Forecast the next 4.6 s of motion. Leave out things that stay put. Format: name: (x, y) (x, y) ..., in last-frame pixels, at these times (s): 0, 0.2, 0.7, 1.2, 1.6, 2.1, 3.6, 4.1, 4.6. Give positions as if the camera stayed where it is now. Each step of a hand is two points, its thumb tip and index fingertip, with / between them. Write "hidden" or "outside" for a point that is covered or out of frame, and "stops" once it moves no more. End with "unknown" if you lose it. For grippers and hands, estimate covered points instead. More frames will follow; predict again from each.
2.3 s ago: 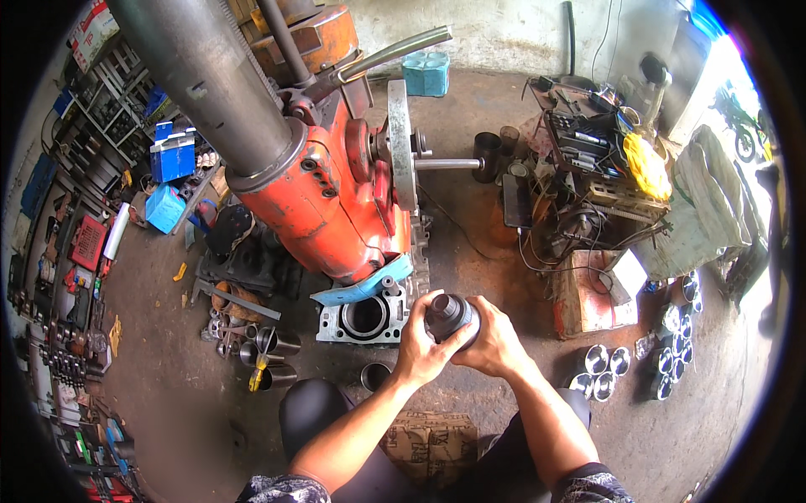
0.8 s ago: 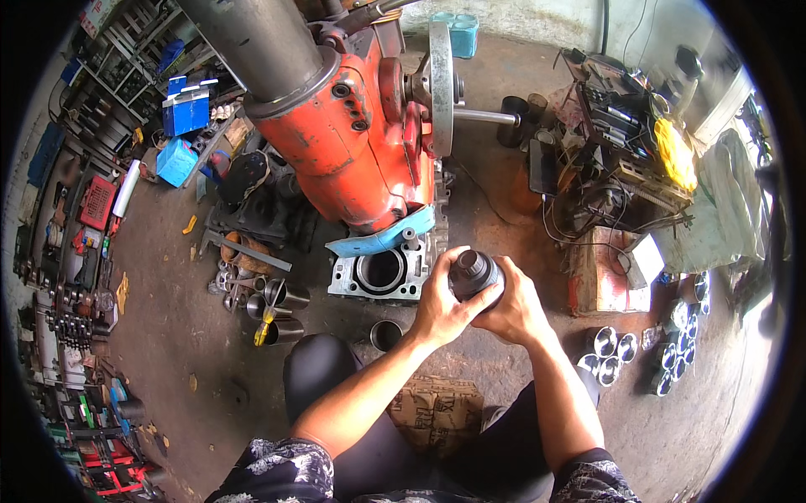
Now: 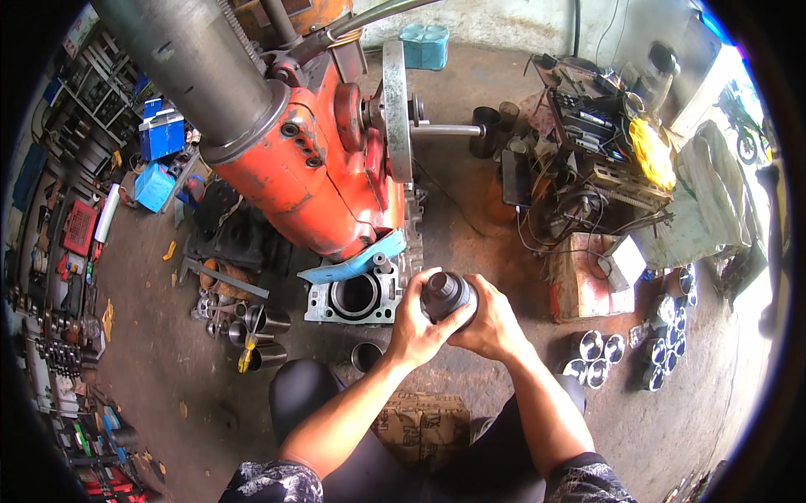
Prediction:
steel water bottle with black lid: (447, 298) (448, 298) (449, 299) (448, 301) (447, 300) (448, 300) (462, 293) (463, 294) (445, 297)

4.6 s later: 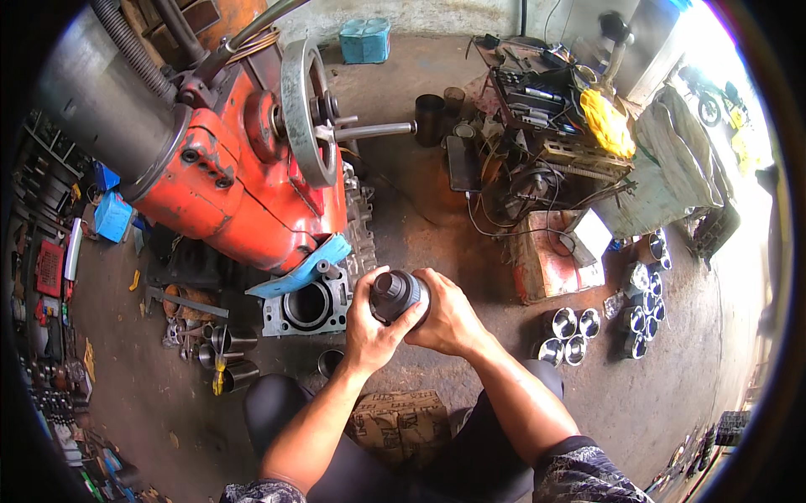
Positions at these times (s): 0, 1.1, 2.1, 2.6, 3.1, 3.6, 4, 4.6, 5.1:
steel water bottle with black lid: (398, 297) (398, 299) (395, 301) (452, 256) (448, 251) (446, 252) stops
left hand: (422, 306)/(385, 269) (411, 308)/(380, 273) (421, 309)/(381, 271) (417, 311)/(378, 265) (415, 331)/(401, 301) (437, 356)/(426, 325) (437, 376)/(430, 340) (436, 386)/(426, 351) (431, 381)/(422, 346)
right hand: (406, 330)/(412, 278) (403, 327)/(408, 278) (403, 332)/(411, 281) (433, 273)/(457, 232) (429, 262)/(460, 232) (433, 267)/(463, 235) (509, 221)/(518, 217) (525, 159)/(534, 171) (529, 173)/(534, 179)

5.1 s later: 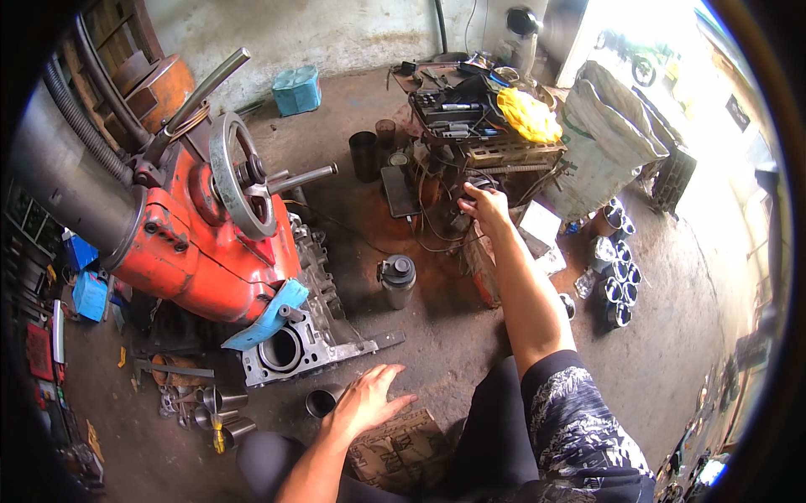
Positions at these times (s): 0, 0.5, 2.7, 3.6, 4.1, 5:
large C-frame micrometer: hidden hidden (354, 340) (362, 345) (380, 346) (421, 368)
small metal gauge with thin rod: hidden hidden (526, 241) (521, 216) (521, 228) (521, 228)
left hand: (414, 399)/(398, 368) (412, 397)/(397, 365) (356, 356)/(360, 362) (362, 356)/(370, 362) (395, 360)/(396, 347) (404, 461)/(428, 442)
right hand: (465, 183)/(473, 188) (469, 188)/(477, 194) (527, 266)/(521, 245) (501, 241)/(503, 237) (458, 360)/(445, 352) (441, 294)/(427, 304)

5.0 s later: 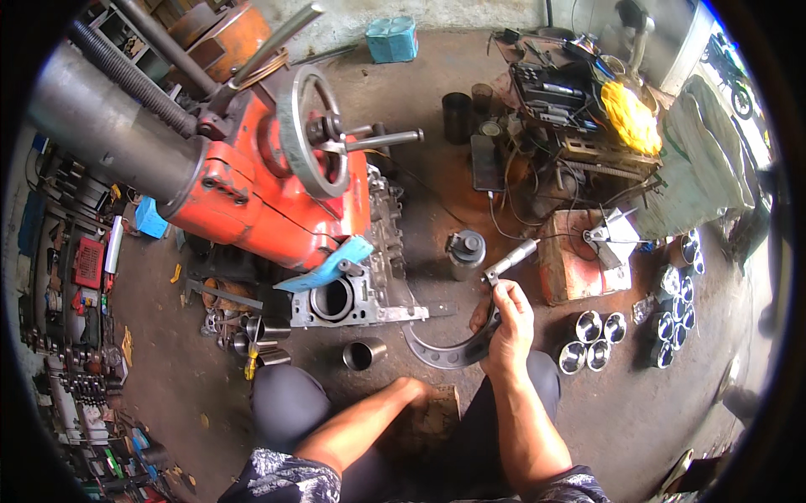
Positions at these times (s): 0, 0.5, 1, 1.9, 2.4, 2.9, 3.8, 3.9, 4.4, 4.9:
large C-frame micrometer: (461, 355) (440, 421) (481, 451) outside outside (497, 489) (443, 480) (445, 483) (401, 458) (372, 375)
steel cylinder sleeve: (363, 355) (363, 355) (363, 355) (363, 355) (363, 355) (363, 355) (357, 364) (344, 366) (327, 327) (345, 305)
cardboard-covered low stool: (426, 419) (404, 449) (396, 452) stops
left hand: (416, 430)/(446, 417) (430, 454)/(439, 441) (425, 453)/(436, 436) unknown
right hand: (502, 286)/(486, 292) (467, 349)/(476, 327) (528, 405)/(541, 376) (560, 497)/(553, 496) (600, 478)/(591, 465) (559, 454)/(552, 451) (494, 436)/(487, 432) (497, 435)/(489, 432) (445, 396)/(437, 395) (404, 317)/(401, 321)

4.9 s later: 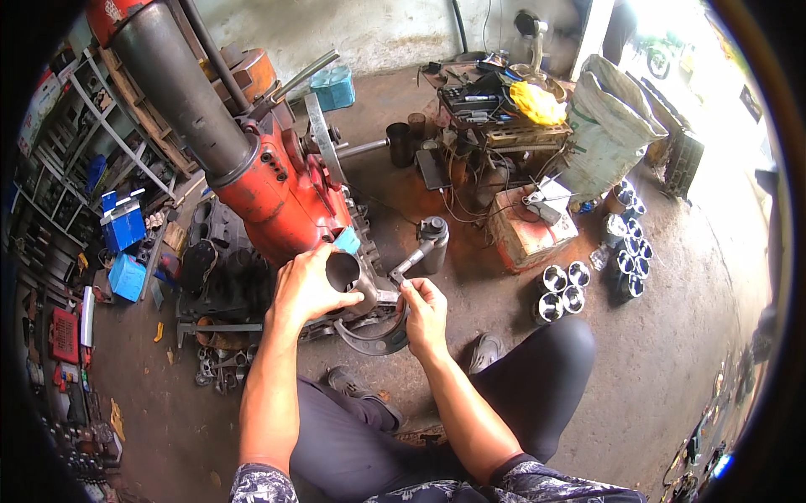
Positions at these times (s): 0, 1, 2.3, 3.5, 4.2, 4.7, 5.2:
large C-frame micrometer: (385, 343) (366, 318) (391, 370) (381, 392) (375, 409) (373, 414) (396, 394)
left hand: (357, 299)/(335, 256) (360, 298)/(332, 252) (368, 305)/(378, 274) (349, 351)/(372, 279) (328, 356)/(361, 267) (323, 357)/(373, 276) (319, 336)/(364, 291)
right hand: (400, 282)/(398, 289) (382, 269)/(383, 267) (360, 338)/(359, 327) (346, 369)/(339, 353) (344, 380)/(339, 365) (342, 378)/(337, 364) (363, 341)/(358, 335)

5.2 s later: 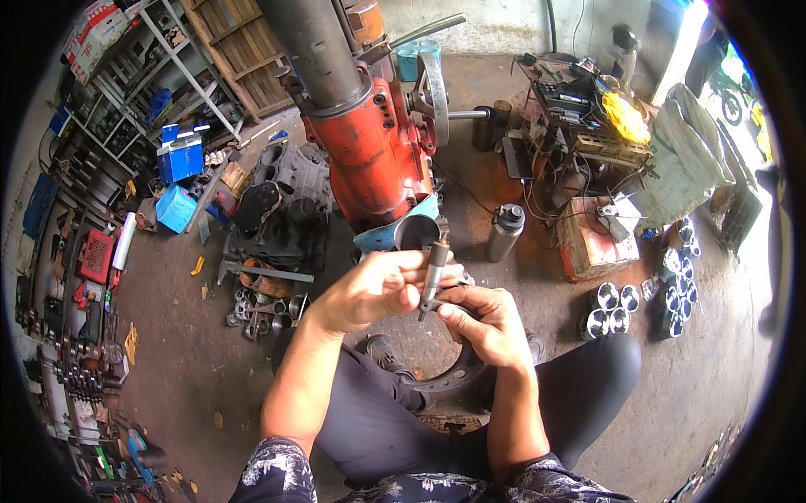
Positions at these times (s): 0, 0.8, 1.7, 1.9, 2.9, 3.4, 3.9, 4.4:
large C-frame micrometer: (458, 373) (442, 386) (456, 363) (453, 361) (438, 305) (431, 288) stops
left hand: (410, 295)/(447, 260) (412, 317)/(462, 260) (440, 291)/(439, 279) (433, 289)/(433, 281) (381, 288)/(358, 245) (441, 252)/(431, 206) (437, 246)/(430, 215) (438, 243)/(430, 216)
right hand: (435, 311)/(429, 305) (405, 337)/(402, 317) (471, 278)/(460, 273) (460, 279)/(451, 278) (462, 247)/(458, 252) (458, 237)/(451, 242) (456, 242)/(474, 234) (457, 243)/(473, 234)

